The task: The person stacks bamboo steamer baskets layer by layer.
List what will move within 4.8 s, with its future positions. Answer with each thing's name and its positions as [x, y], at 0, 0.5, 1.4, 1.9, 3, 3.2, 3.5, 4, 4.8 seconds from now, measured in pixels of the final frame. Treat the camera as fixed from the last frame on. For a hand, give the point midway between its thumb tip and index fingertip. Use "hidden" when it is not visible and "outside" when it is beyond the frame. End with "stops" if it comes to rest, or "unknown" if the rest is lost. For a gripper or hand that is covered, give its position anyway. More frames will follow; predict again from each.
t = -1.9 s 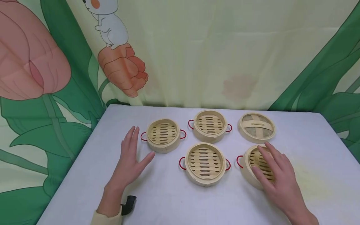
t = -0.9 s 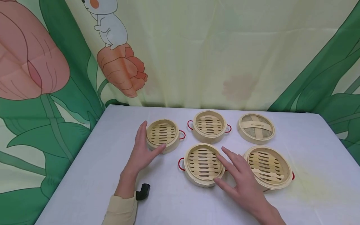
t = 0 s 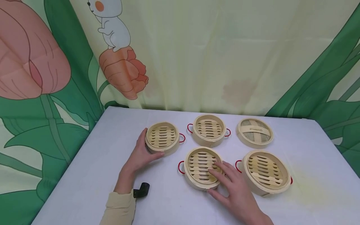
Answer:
bamboo steamer basket with red handles: [203, 167] [203, 168] [200, 149] [178, 131] [156, 133] [157, 133] [156, 134] stops
left hand: [156, 141] [156, 141] [157, 141] [158, 141] [158, 140] [158, 140] [158, 140] [150, 137] [153, 133]
right hand: [209, 181] [210, 188] [208, 170] [186, 148] [163, 143] [163, 143] [165, 142] [205, 129] [215, 134]

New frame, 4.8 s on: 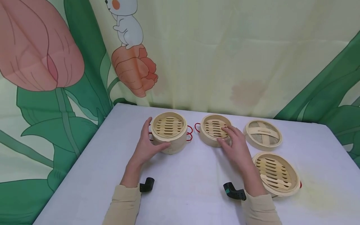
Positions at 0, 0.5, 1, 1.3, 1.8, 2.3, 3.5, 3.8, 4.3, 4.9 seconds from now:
bamboo steamer basket with red handles: [215, 129] [215, 129] [215, 129] [215, 129] [216, 125] [199, 108] [170, 114] [168, 116] [166, 120] [166, 120]
right hand: [223, 134] [223, 137] [222, 140] [222, 141] [222, 135] [204, 121] [174, 125] [171, 127] [167, 131] [167, 131]

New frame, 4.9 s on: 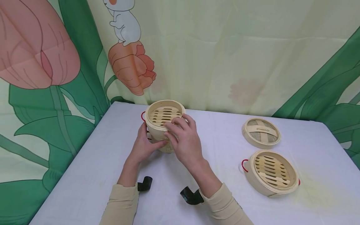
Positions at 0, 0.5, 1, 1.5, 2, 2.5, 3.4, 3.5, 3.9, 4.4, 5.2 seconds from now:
left hand: [160, 129] [160, 129] [157, 125] [152, 122] [153, 118] [159, 117] stops
right hand: [166, 130] [167, 129] [184, 123] [212, 119] [253, 127] [291, 142] [294, 169] [292, 172] [286, 179] [283, 184] [281, 192]

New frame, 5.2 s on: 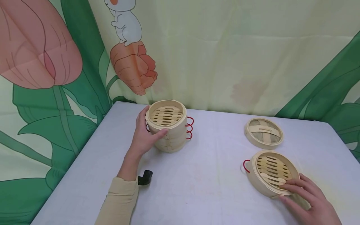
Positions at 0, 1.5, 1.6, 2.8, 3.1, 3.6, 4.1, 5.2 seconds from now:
bamboo steamer basket with red handles: [273, 174] [270, 158] [266, 153] [228, 118] [218, 110] [195, 100] [174, 98] [164, 107]
right hand: [284, 193] [282, 183] [276, 175] [238, 139] [226, 129] [202, 116] [178, 112] [166, 117]

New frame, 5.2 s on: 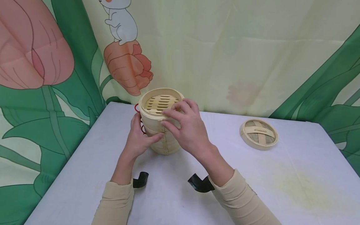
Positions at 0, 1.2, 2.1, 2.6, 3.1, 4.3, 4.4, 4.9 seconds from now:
left hand: [156, 121] [155, 119] [149, 106] [154, 105] stops
right hand: [163, 119] [185, 111] [227, 105] [249, 107] [261, 116] [263, 127] stops

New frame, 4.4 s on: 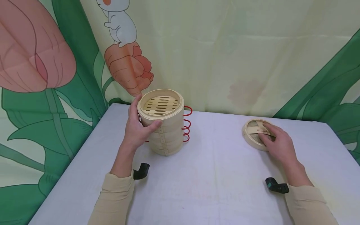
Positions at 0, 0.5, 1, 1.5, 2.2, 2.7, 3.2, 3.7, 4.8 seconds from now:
woven bamboo steamer lid: [261, 134] [260, 134] [261, 134] [261, 135] [257, 130] [250, 125] [242, 121] [230, 114] [205, 103]
right hand: [265, 129] [265, 130] [266, 131] [266, 131] [263, 127] [255, 122] [248, 118] [237, 110] [215, 99]

